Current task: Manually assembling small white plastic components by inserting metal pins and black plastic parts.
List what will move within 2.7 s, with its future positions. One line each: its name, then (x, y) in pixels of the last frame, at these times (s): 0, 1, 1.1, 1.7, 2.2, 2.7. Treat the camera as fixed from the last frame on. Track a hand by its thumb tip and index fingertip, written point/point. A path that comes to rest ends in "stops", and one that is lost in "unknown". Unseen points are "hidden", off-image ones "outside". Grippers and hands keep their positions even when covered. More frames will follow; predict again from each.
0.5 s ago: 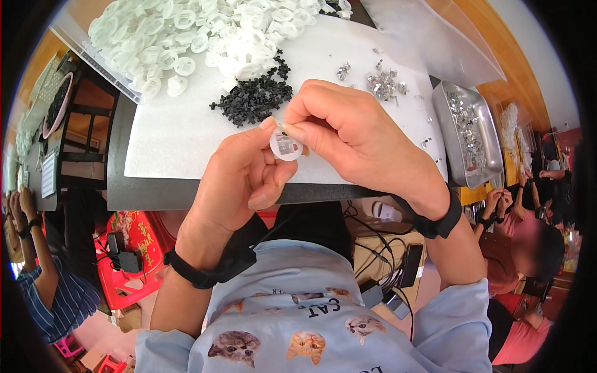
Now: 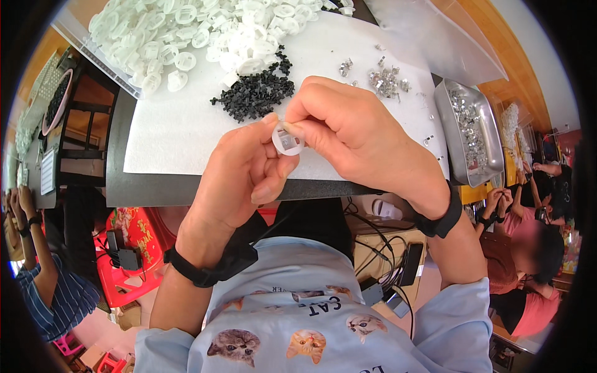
right hand: (301, 126)/(307, 125) (285, 124)/(301, 126) (282, 124)/(297, 126) (282, 126)/(292, 129) (295, 121)/(300, 121) (299, 140)/(297, 127)

